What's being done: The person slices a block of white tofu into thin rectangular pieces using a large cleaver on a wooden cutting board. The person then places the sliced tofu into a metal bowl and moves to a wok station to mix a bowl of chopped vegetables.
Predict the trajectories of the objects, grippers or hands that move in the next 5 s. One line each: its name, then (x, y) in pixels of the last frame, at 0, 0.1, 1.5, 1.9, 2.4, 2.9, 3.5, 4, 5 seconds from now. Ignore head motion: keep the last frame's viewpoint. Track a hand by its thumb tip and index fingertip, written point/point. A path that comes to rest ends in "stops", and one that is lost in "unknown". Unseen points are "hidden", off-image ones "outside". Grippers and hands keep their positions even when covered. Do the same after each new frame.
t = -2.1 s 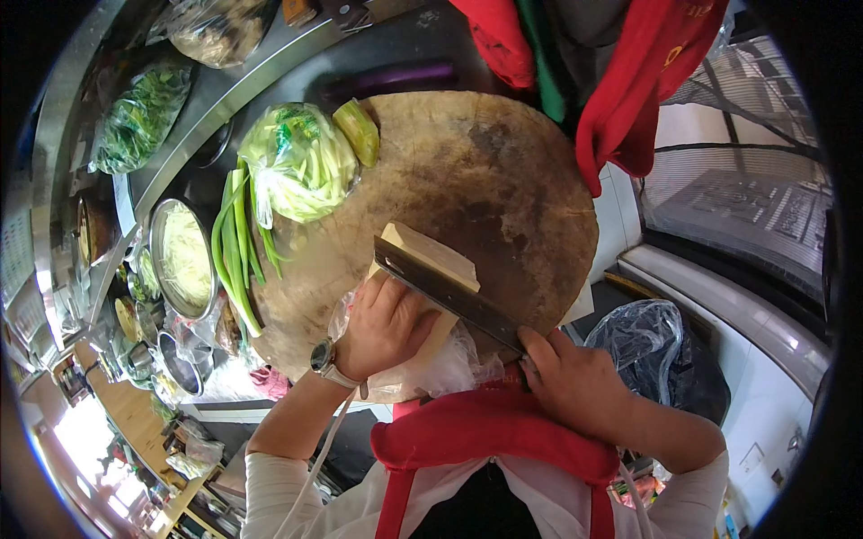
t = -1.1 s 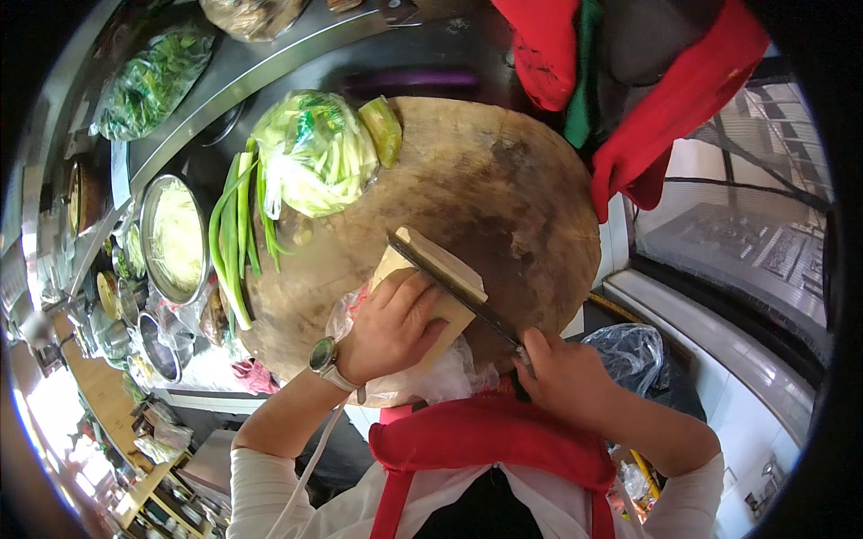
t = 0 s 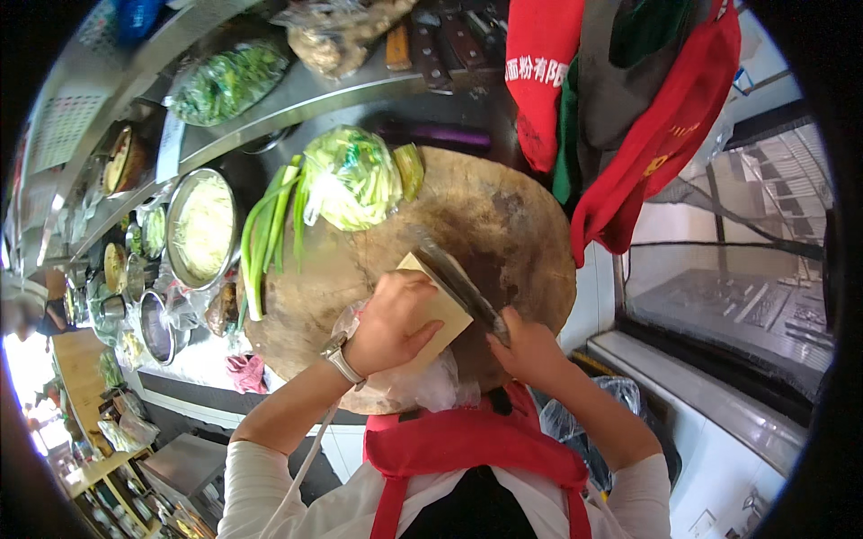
large steel cleaver: (458, 286) (477, 270) (476, 300) (447, 318) (446, 319) (447, 317) (450, 298) (452, 292) (427, 314)
thin tofu slice: hidden (437, 235) (292, 351) stops
left hand: (435, 324)/(436, 289) (419, 290)/(394, 251) (266, 361)/(254, 357) (415, 335)/(426, 311) (420, 333)/(427, 307) (421, 333)/(426, 304) (431, 330)/(438, 300) (435, 330)/(442, 300) (350, 339)/(368, 317)
right hand: (491, 337)/(507, 320) (511, 344)/(525, 327) (522, 377)/(538, 363) (504, 395)/(515, 376) (508, 389)/(515, 379) (508, 388)/(517, 372) (496, 367)/(508, 346) (486, 351)/(499, 332) (492, 409)/(488, 385)

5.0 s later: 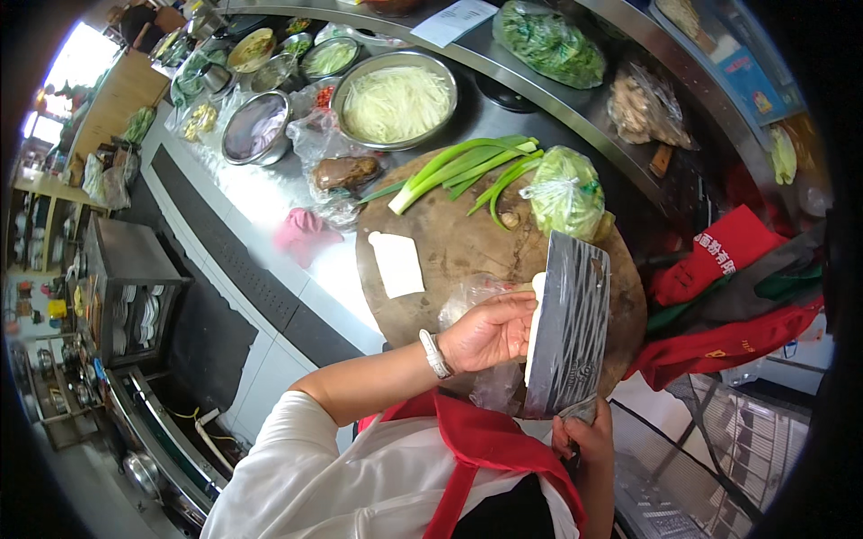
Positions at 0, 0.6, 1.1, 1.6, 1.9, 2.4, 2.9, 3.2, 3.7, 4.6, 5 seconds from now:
large steel cleaver: (569, 327) (594, 330) (557, 341) (546, 341) (545, 340) (541, 340) (545, 327) (547, 326) (580, 333) (587, 316) (616, 328)
thin tofu slice: (535, 321) (401, 265) (405, 262) (405, 262) (405, 262) (405, 262) (405, 262) (405, 262) (405, 262) hidden hidden
thin tofu slice: hidden hidden hidden hidden hidden hidden hidden hidden (559, 291) (407, 266) (400, 266)
left hand: (530, 301)/(555, 298) (379, 252)/(391, 251) (502, 314)/(523, 299) (526, 334)/(547, 326) (526, 333)/(547, 324) (528, 335)/(550, 324) (536, 340)/(555, 326) (541, 341)/(563, 324) (558, 321)/(586, 316) (384, 253)/(399, 252) (384, 255)/(385, 265)
right hand: (565, 422)/(563, 405) (582, 411)/(582, 407) (550, 412)/(568, 407) (544, 422)/(559, 416) (546, 422)/(557, 415) (544, 415)/(561, 408) (541, 390)/(557, 383) (541, 381)/(561, 369) (574, 421)/(576, 399) (580, 408)/(582, 396) (596, 406)/(598, 398)

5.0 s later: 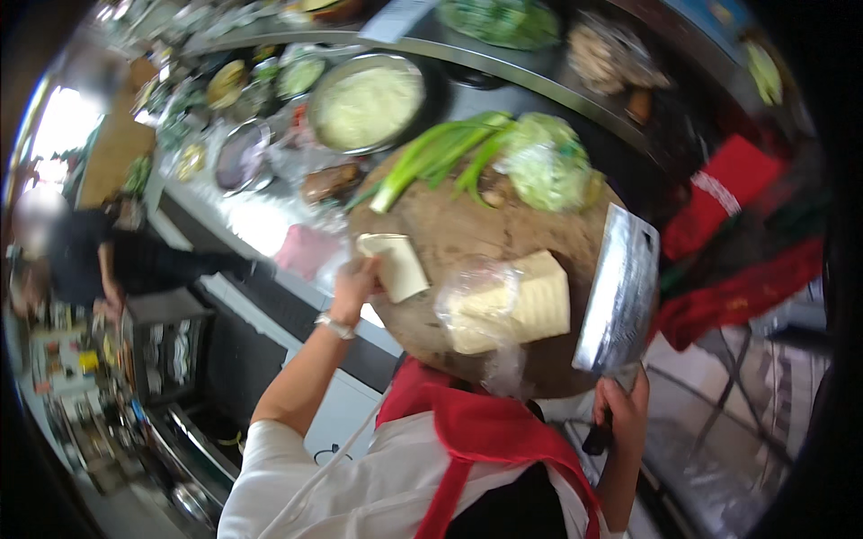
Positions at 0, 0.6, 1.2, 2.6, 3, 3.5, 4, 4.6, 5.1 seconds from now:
large steel cleaver: (619, 292) (543, 321) (542, 321) (555, 300) (603, 327) (594, 316) (612, 308) (637, 277) (534, 317)
thin tofu slice: hidden hidden hidden hidden (575, 276) (558, 304) (387, 265) stops
left hand: (377, 257)/(381, 267) (528, 317)/(545, 302) (524, 316)/(547, 298) (537, 315)/(560, 293) (582, 298)/(603, 299) (550, 300)/(577, 294) (367, 259)/(377, 248) (381, 256)/(369, 254) (524, 318)/(543, 307)
right hand: (609, 379)/(611, 370) (555, 407)/(569, 400) (556, 408)/(571, 395) (559, 364)/(576, 354) (592, 422)/(596, 399) (579, 423)/(584, 399) (595, 405)/(600, 402) (603, 389)/(617, 373) (543, 411)/(562, 386)

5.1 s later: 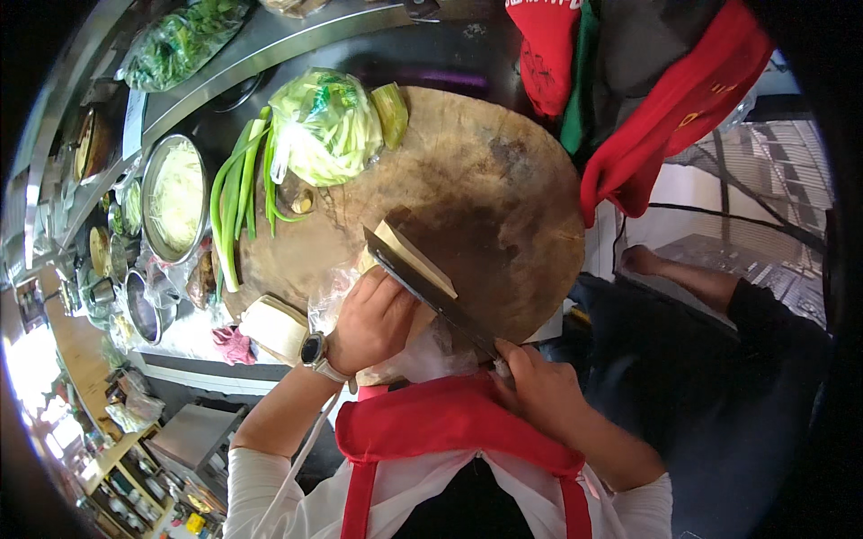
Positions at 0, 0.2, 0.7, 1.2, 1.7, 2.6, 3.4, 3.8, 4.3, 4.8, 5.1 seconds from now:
large steel cleaver: (426, 291) (429, 298) (429, 296) (435, 281) (431, 260) (450, 289) (440, 266) (460, 248) (473, 240) (429, 304) (429, 301)
thin tofu slice: hidden hidden hidden hidden hidden (380, 260) (281, 325) (288, 313) (273, 331) stops
left hand: (409, 306)/(418, 286) (407, 306)/(415, 284) (408, 307)/(417, 283) (409, 306)/(418, 279) (416, 311)/(423, 278) (353, 324)/(420, 279) (249, 339)/(261, 320) (256, 325)/(270, 313) (360, 338)/(357, 327) (408, 309)/(410, 285) (408, 308)/(412, 286)
right hand: (495, 384)/(504, 345) (498, 385)/(503, 344) (498, 386)/(503, 346) (497, 367)/(509, 338) (473, 336)/(486, 312) (515, 412)/(509, 373) (507, 393)/(514, 371) (520, 377)/(529, 356) (510, 360)/(525, 313) (503, 394)/(507, 349) (502, 391)/(508, 346)

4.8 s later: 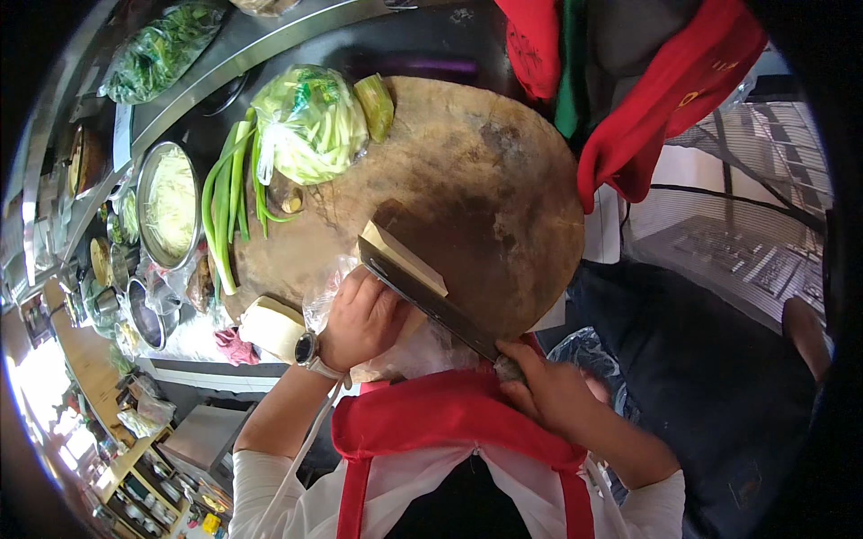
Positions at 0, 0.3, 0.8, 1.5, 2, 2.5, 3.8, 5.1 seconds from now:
large steel cleaver: (425, 299) (424, 297) (436, 293) (445, 280) (449, 268) (421, 253) (378, 306) (425, 298)
thin tofu slice: hidden hidden hidden hidden hidden hidden (339, 329) (271, 334)
left hand: (404, 305)/(404, 281) (404, 304)/(405, 282) (407, 309)/(407, 285) (410, 308)/(410, 279) (414, 310)/(415, 278) (413, 307)/(412, 276) (277, 330)/(296, 315) (401, 311)/(402, 285)
right hand: (503, 390)/(506, 343) (501, 387)/(507, 340) (512, 383)/(514, 335) (516, 376)/(516, 333) (501, 342)/(506, 315) (482, 317)/(485, 294) (502, 364)/(520, 423) (508, 386)/(508, 347)

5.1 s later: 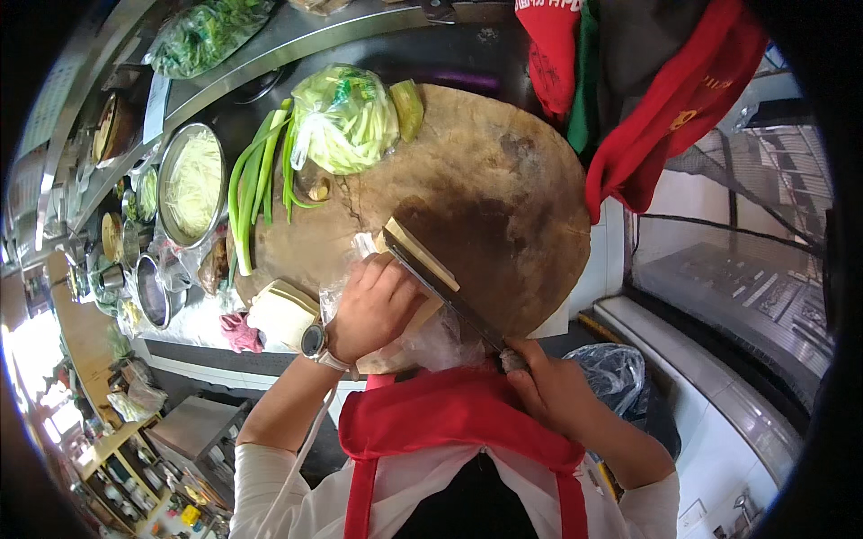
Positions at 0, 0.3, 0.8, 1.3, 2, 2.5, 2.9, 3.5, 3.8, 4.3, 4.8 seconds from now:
large steel cleaver: (440, 288) (440, 291) (441, 287) (441, 271) (459, 240) (424, 302) (360, 312) (462, 233) (473, 231) (456, 270) (439, 293)
thin tofu slice: hidden hidden hidden hidden (484, 228) (352, 284) (312, 300) (293, 309) (297, 303) (279, 320) (279, 320)
left hand: (415, 300)/(418, 274) (414, 301)/(415, 273) (415, 302)/(417, 269) (421, 304)/(421, 268) (416, 297)/(397, 259) (322, 331)/(409, 274) (314, 315)/(332, 297) (263, 326)/(272, 311) (268, 318)/(272, 318) (425, 310)/(428, 288) (406, 306)/(403, 272)
right hand: (513, 377)/(515, 340) (506, 378)/(517, 342) (508, 370)/(515, 338) (497, 346)/(504, 323) (523, 329)/(522, 318) (538, 348)/(501, 398) (477, 343)/(477, 412) (571, 301)/(555, 374) (578, 307)/(555, 374) (522, 359)/(523, 336) (507, 381)/(515, 345)

